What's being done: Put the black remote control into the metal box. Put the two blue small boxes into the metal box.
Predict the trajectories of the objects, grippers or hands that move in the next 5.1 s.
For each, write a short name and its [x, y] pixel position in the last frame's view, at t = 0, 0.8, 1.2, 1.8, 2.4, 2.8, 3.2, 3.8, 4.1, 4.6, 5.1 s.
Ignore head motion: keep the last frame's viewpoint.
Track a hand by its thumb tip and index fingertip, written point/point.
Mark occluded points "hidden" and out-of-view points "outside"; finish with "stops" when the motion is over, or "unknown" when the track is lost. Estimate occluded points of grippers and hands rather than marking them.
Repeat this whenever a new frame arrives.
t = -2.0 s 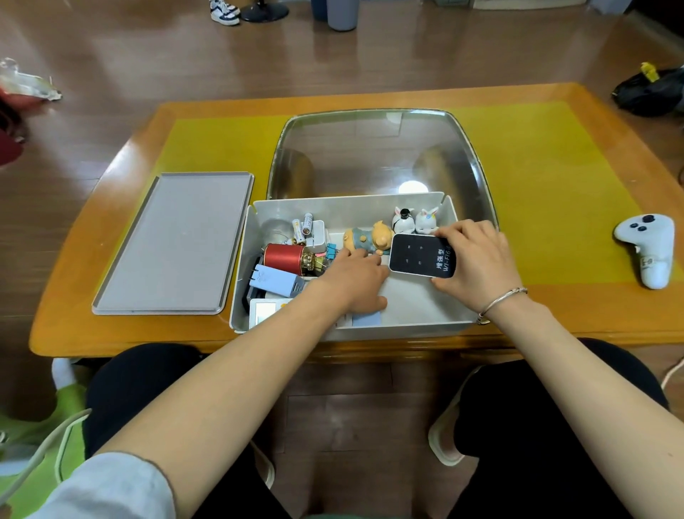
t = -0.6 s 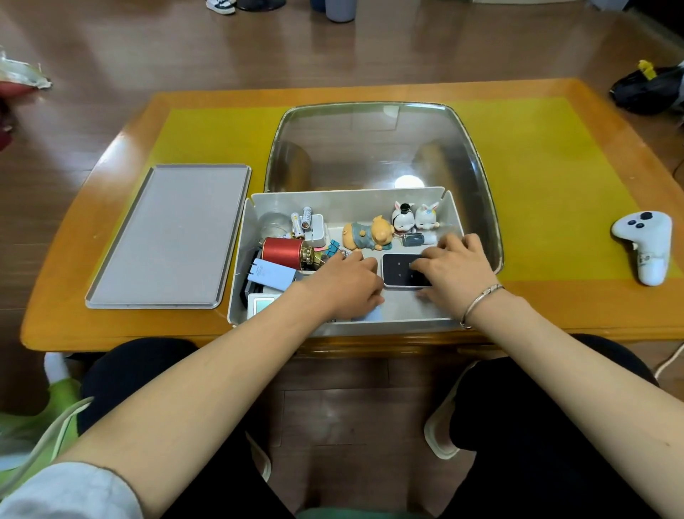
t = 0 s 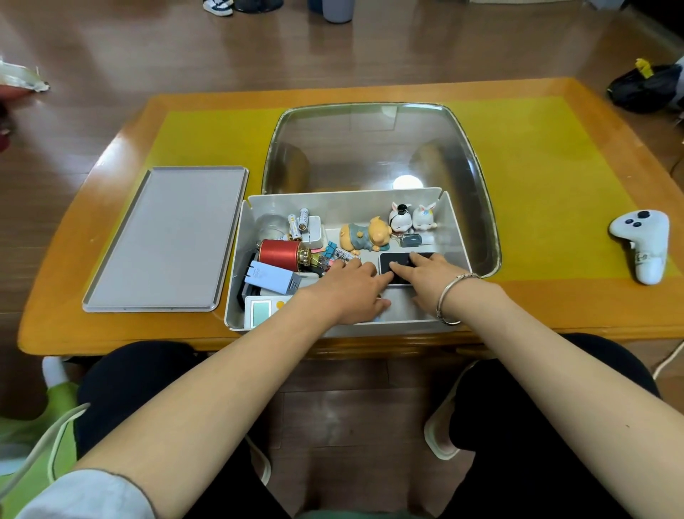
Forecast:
light blue box-shaped charger: [364, 314] [364, 314] [364, 314] [364, 314] [364, 314] [364, 314] [364, 314] [364, 314] [364, 314] [366, 296] [414, 241]
left hand: [389, 297]/[390, 267] [351, 243]/[353, 227] [347, 240]/[356, 226] [346, 236]/[355, 224] [384, 265]/[385, 258] [392, 281]/[391, 265] [390, 279]/[389, 259] [268, 276]/[272, 254] [272, 286]/[275, 253] [283, 279]/[269, 253] [292, 282]/[274, 248]
right hand: [414, 291]/[390, 259] [399, 290]/[388, 258] [396, 276]/[399, 252] [387, 273]/[401, 257] [415, 276]/[411, 258] [431, 269]/[429, 243] [425, 271]/[428, 246] [368, 308]/[372, 298] [371, 316]/[368, 300] [362, 308]/[357, 283] [420, 255]/[429, 233]

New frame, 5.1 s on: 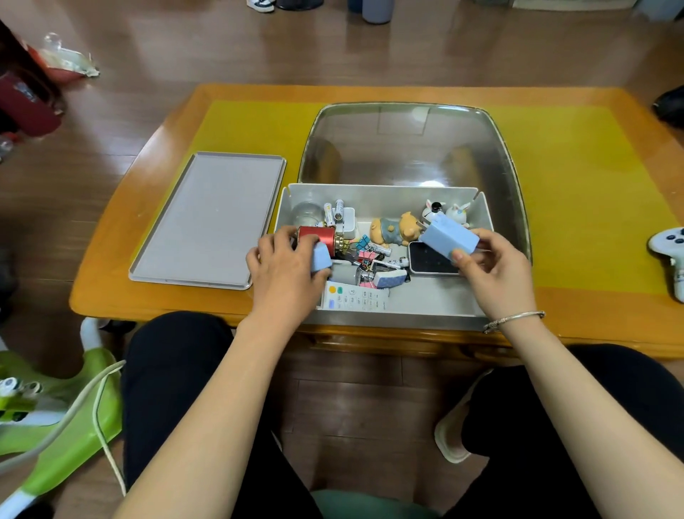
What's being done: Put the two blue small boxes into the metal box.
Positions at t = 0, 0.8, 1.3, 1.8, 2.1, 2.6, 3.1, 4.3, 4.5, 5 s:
light blue box-shaped charger: [449, 238] [454, 231] [452, 233] [445, 237] [435, 245] [428, 253] [436, 251] [440, 252] [439, 254] [420, 239]
left hand: [325, 267]/[311, 234] [379, 259]/[383, 241] [405, 269]/[392, 236] [402, 246]/[396, 237] [430, 255]/[420, 227] [427, 269]/[429, 232] [419, 257]/[413, 222] [411, 259]/[416, 227] [428, 274]/[425, 227] [414, 245]/[414, 245]
right hand: [453, 251]/[463, 231] [457, 246]/[469, 229] [455, 248]/[466, 229] [446, 255]/[457, 231] [438, 269]/[448, 242] [424, 274]/[429, 233] [424, 272]/[437, 238] [431, 264]/[453, 240] [441, 252]/[450, 243] [415, 274]/[444, 214]

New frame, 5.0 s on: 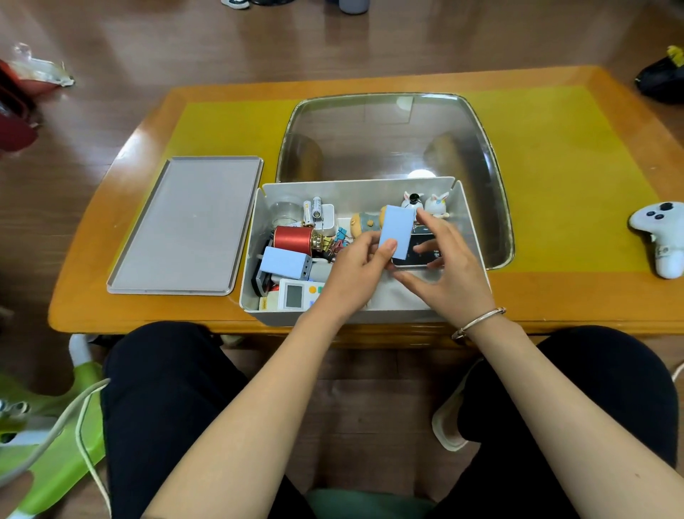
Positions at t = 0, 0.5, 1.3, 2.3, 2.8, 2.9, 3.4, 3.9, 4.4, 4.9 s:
light blue box-shaped charger: [397, 232] [424, 249] [428, 288] [454, 286] stops
left hand: [391, 239]/[391, 239] [428, 250]/[420, 217] [433, 282]/[427, 264] [462, 326]/[457, 286] [469, 321]/[446, 279] [466, 318]/[446, 271] [448, 309]/[457, 278] [446, 314]/[436, 284] [286, 270]/[302, 239] [282, 267]/[292, 237]
right hand: [393, 268]/[417, 206] [416, 270]/[428, 222] [469, 248]/[463, 220] [481, 233]/[478, 213] [481, 233]/[476, 215] [481, 233]/[476, 215] [482, 234]/[473, 216] [472, 239]/[472, 212] [364, 275]/[354, 270] [362, 278]/[352, 277]

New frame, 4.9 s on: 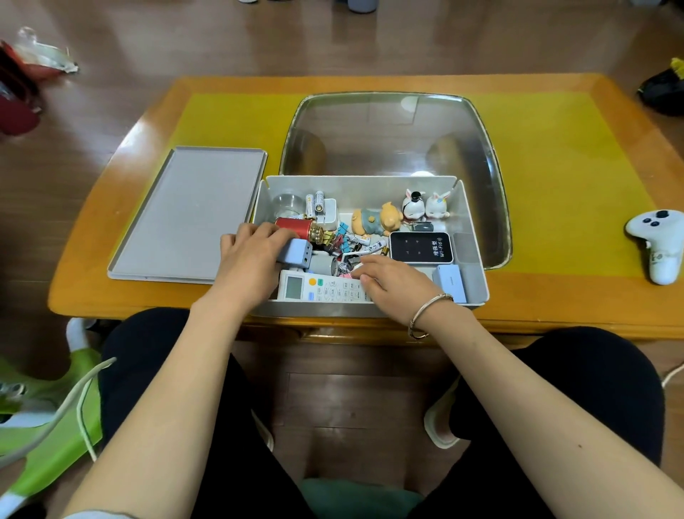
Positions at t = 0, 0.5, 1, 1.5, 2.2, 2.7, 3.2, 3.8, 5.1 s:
light blue box-shaped charger: [293, 253] [335, 218] [392, 256] [397, 253] [404, 242] [401, 240] [404, 242] [388, 237] [424, 281]
left hand: [282, 258]/[294, 229] [338, 230]/[321, 193] [406, 264]/[385, 236] [399, 261]/[389, 218] [385, 253]/[377, 226] [387, 250]/[375, 224] [398, 261]/[383, 223] [381, 232]/[387, 252] [421, 281]/[418, 270]
right hand: [361, 272]/[351, 271] [383, 265]/[366, 228] [386, 273]/[391, 242] [382, 270]/[393, 243] [399, 261]/[418, 229] [407, 260]/[417, 222] [411, 249]/[419, 224] [382, 272]/[404, 211] [468, 245]/[460, 233]

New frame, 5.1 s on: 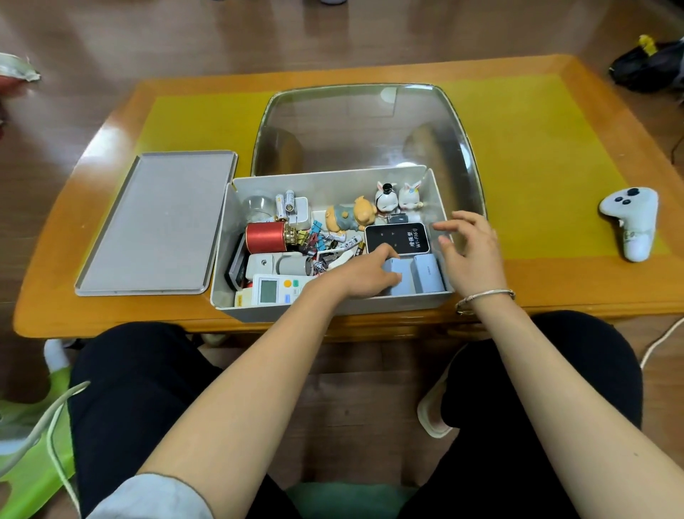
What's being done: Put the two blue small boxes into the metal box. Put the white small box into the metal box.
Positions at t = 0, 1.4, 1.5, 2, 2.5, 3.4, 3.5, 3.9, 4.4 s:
white box-shaped charger: [298, 210] [298, 210] [298, 210] [298, 210] [298, 210] [298, 210] [298, 210] [300, 210] [334, 211]
left hand: [399, 276]/[396, 264] [393, 294]/[403, 283] [394, 296]/[404, 282] [412, 300]/[400, 267] [253, 256]/[246, 232] [303, 236]/[293, 208] [301, 237]/[293, 211] [298, 230]/[288, 200] [307, 231]/[304, 196]
right hand: [443, 236]/[435, 224] [442, 256]/[425, 252] [442, 257]/[425, 251] [429, 245]/[419, 227] [339, 269]/[336, 265] [315, 223]/[312, 199] [304, 220]/[306, 201] [294, 215]/[302, 205] [334, 239]/[338, 199]

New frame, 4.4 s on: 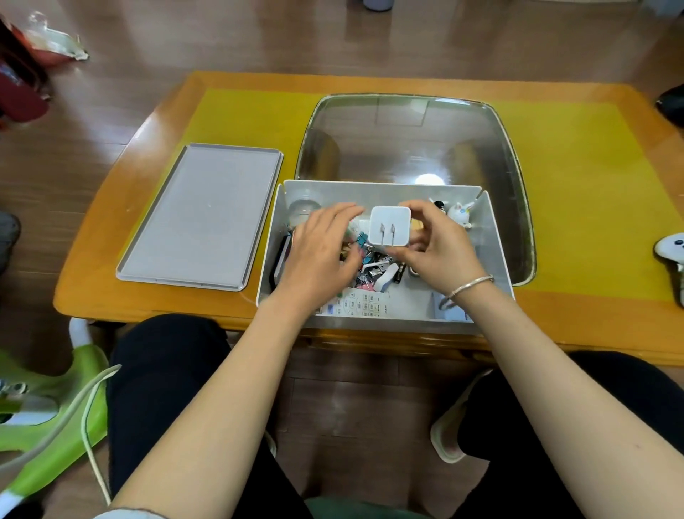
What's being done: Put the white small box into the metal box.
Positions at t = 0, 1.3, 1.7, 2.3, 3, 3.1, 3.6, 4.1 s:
white box-shaped charger: [389, 226] [412, 267] [411, 266] [398, 244] [416, 268] [408, 259] [409, 263] [475, 298]
left hand: [359, 242]/[360, 206] [402, 281]/[415, 232] [410, 277]/[410, 246] [386, 242]/[389, 251] [412, 289]/[412, 249] [406, 281]/[401, 241] [409, 285]/[402, 244] [478, 315]/[469, 281]
right hand: [385, 253]/[395, 214] [414, 267]/[406, 241] [409, 267]/[409, 243] [393, 282]/[412, 226] [432, 291]/[435, 241] [443, 282]/[443, 244] [444, 311]/[448, 285] [520, 270]/[492, 257]

